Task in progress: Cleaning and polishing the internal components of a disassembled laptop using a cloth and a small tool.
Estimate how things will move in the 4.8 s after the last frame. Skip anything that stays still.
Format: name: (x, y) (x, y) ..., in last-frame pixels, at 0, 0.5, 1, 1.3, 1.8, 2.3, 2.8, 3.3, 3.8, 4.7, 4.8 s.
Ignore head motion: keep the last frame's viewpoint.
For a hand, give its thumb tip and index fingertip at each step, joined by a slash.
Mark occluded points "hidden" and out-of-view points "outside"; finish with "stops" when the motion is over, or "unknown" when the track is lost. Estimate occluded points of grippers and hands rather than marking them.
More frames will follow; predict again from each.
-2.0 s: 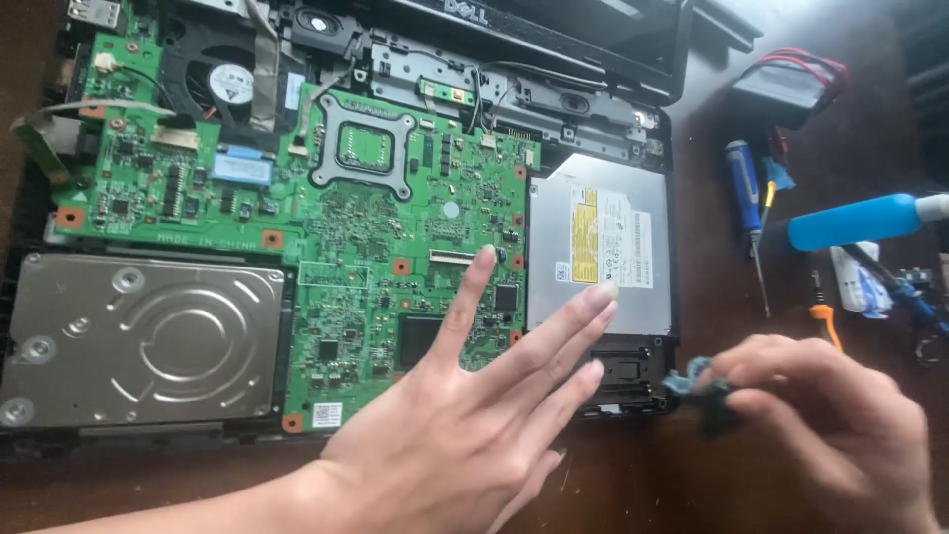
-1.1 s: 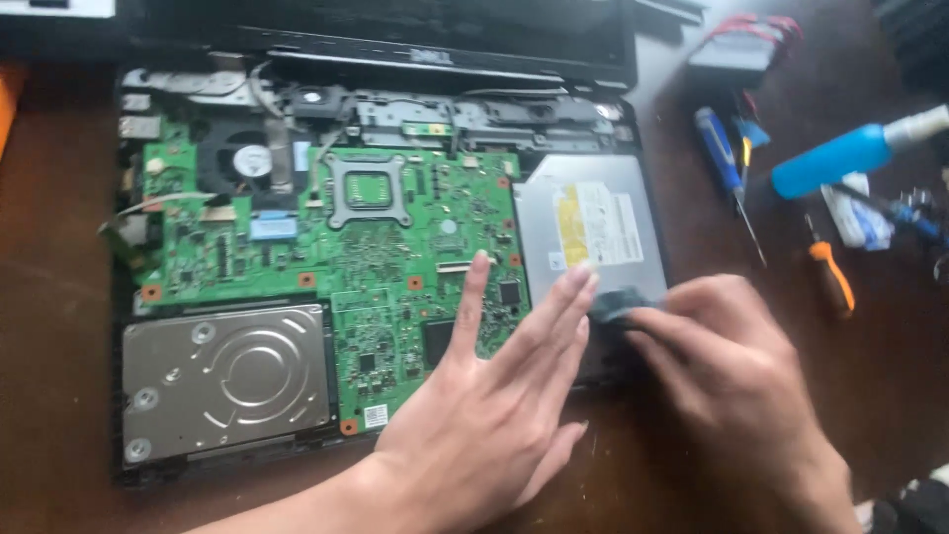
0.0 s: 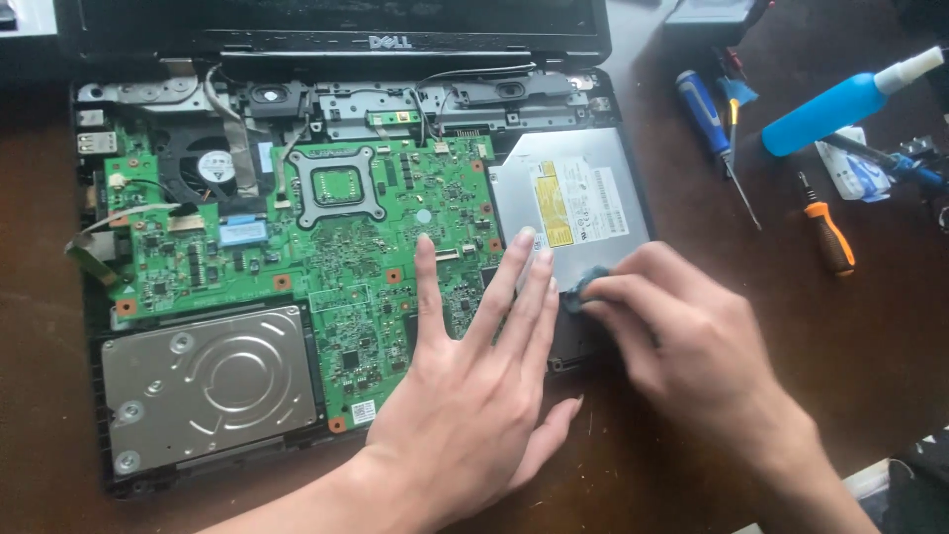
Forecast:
dark teal cleaning cloth: (587, 288) (624, 278) (694, 293) (683, 307) (662, 292) (670, 300) (649, 288) (646, 288) (653, 295) (660, 308) (652, 300)
right hand: (592, 302)/(590, 291) (634, 286)/(634, 284) (712, 315)/(685, 307) (679, 331)/(678, 284) (659, 306)/(676, 290) (669, 324)/(677, 292) (664, 296)/(656, 287) (658, 294)/(656, 277) (654, 303)/(669, 292) (668, 317)/(666, 303) (657, 293)/(655, 292)

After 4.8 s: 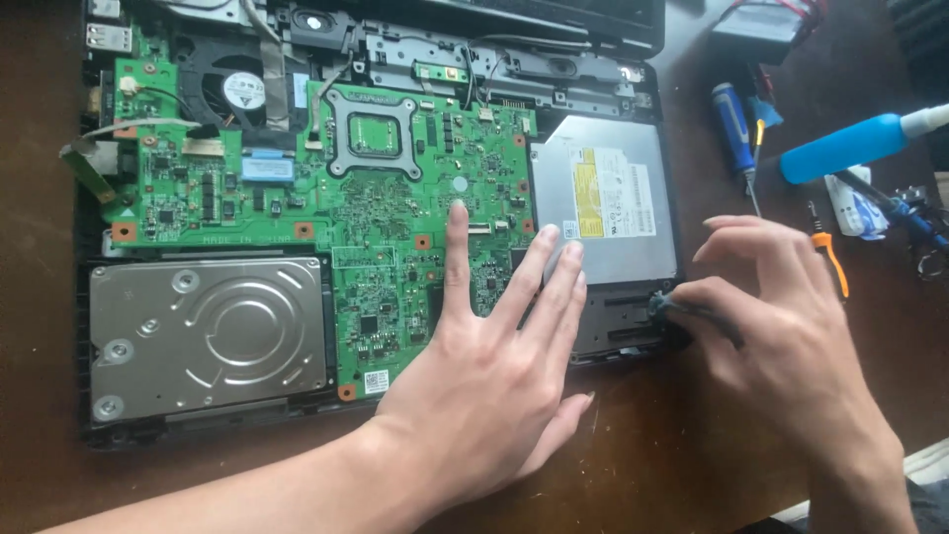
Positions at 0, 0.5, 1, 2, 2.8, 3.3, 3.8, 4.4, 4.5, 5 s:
dark teal cleaning cloth: (675, 309) (649, 316) (642, 327) (649, 332) (623, 333) (621, 306) (592, 163) (558, 136) (584, 117) (615, 129)
right hand: (679, 302)/(680, 301) (652, 342)/(645, 331) (654, 354)/(642, 333) (679, 346)/(662, 330) (649, 342)/(629, 333) (653, 316)/(642, 304) (606, 192)/(607, 181) (586, 155)/(572, 158) (612, 145)/(585, 147) (630, 157)/(621, 152)

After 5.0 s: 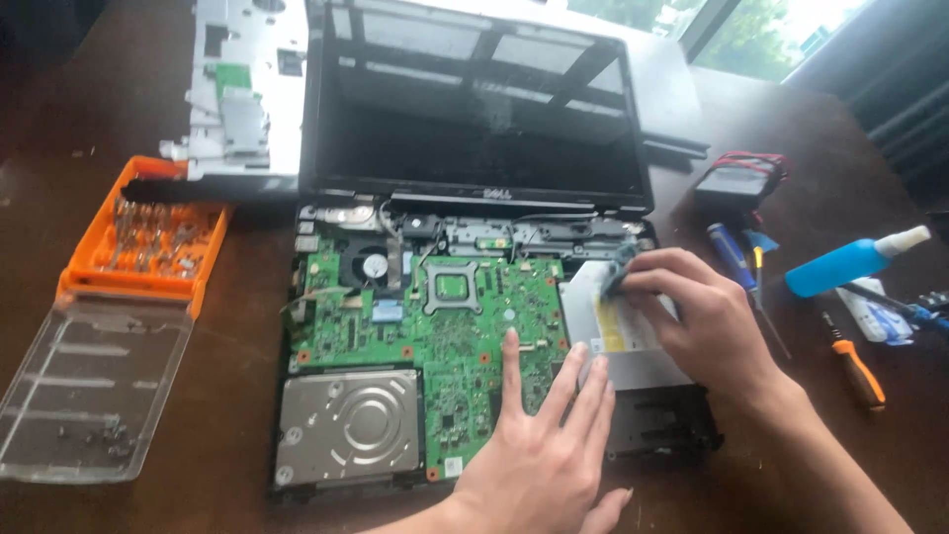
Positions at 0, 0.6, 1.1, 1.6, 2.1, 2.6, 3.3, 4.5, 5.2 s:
dark teal cleaning cloth: (617, 273) (633, 294) (608, 287) (597, 376) (524, 253) (525, 252) (466, 273) (447, 340) (649, 460)
left hand: (630, 498)/(609, 383) (621, 495)/(625, 401) (638, 477)/(611, 502) (571, 472)/(557, 412) (442, 451)/(382, 304) (436, 441)/(370, 307) (429, 441)/(370, 308) (437, 469)/(370, 314) (431, 505)/(379, 320)
right hand: (631, 291)/(624, 289) (666, 301)/(648, 303) (621, 289)/(615, 286) (615, 393)/(594, 378) (541, 257)/(531, 241) (549, 257)/(540, 238) (485, 253)/(470, 242) (445, 340)/(463, 339) (668, 493)/(691, 418)

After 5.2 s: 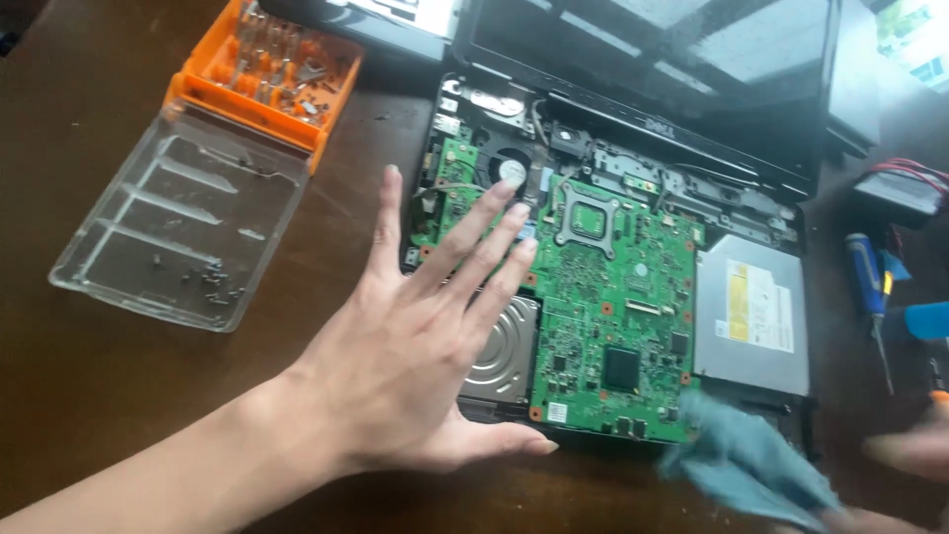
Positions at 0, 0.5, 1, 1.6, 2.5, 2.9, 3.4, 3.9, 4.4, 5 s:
dark teal cleaning cloth: (744, 463) (737, 474) (728, 488) (701, 367) (729, 343) (708, 399) (642, 348) (619, 375) (704, 402) (681, 351)
left hand: (554, 455)/(531, 239) (550, 435)/(531, 242) (554, 440)/(542, 249) (553, 438)/(541, 248) (693, 331)/(687, 319) (648, 304)/(645, 286) (601, 311)/(601, 296) (576, 347)/(561, 307) (770, 355)/(732, 369) (610, 379)/(618, 291)

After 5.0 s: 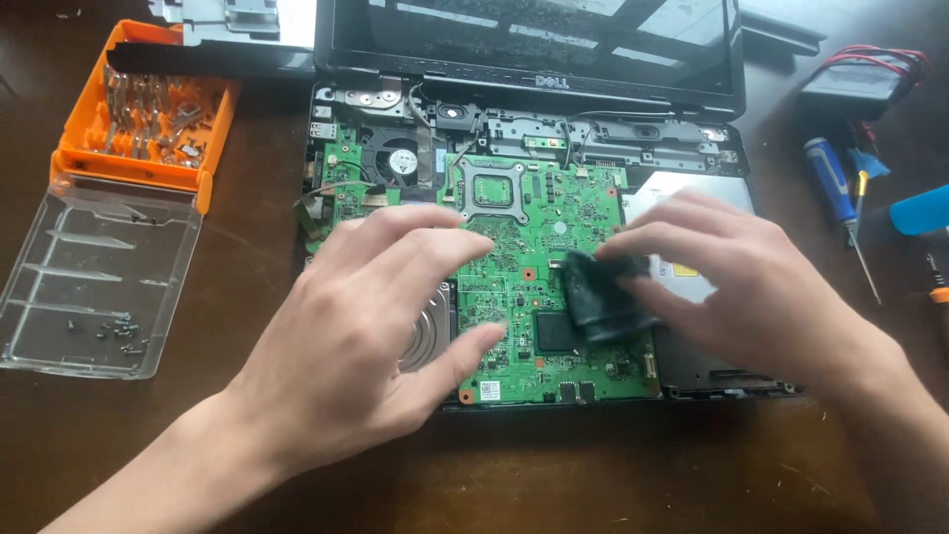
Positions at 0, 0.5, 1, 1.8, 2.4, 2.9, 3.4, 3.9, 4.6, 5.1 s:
dark teal cleaning cloth: (605, 295) (595, 310) (602, 299) (542, 341) (553, 307) (519, 351) (714, 393) (691, 328) (658, 338) hidden
left hand: (500, 339)/(486, 249) (517, 381)/(493, 255) (517, 394)/(499, 237) (513, 397)/(493, 238) (515, 396)/(491, 237) (512, 397)/(491, 238) (513, 410)/(491, 242) (521, 424)/(543, 288) (530, 421)/(573, 317) (531, 422)/(591, 353)
right hand: (622, 285)/(601, 263) (622, 284)/(574, 281) (646, 283)/(604, 273) (595, 379)/(554, 351) (587, 295)/(557, 289) (549, 362)/(531, 335) (713, 378)/(689, 355) (668, 324)/(667, 320) (600, 330)/(599, 285) (589, 344)/(566, 313)

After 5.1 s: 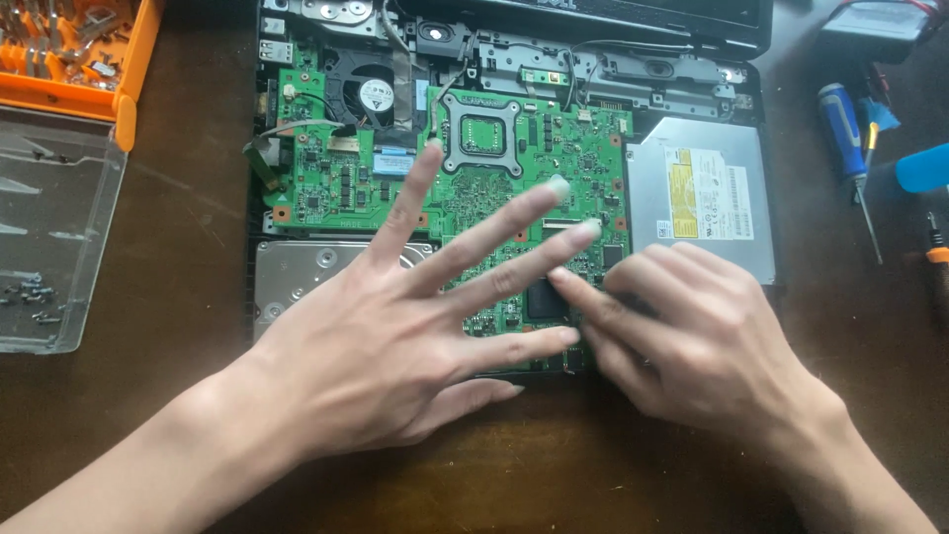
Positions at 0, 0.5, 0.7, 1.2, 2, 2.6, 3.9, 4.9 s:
dark teal cleaning cloth: hidden hidden hidden hidden (722, 286) hidden (557, 279) (552, 280)
left hand: (519, 399)/(589, 326) (541, 400)/(570, 257) (538, 405)/(577, 280) (525, 387)/(563, 241) (534, 399)/(575, 276) (535, 400)/(580, 293) (532, 393)/(529, 206) (535, 393)/(533, 213)
right hand: (585, 313)/(561, 278) (595, 350)/(555, 315) (606, 364)/(575, 315) (551, 384)/(554, 293) (694, 278)/(741, 255) (653, 326)/(632, 282) (574, 294)/(561, 261) (584, 295)/(548, 286)

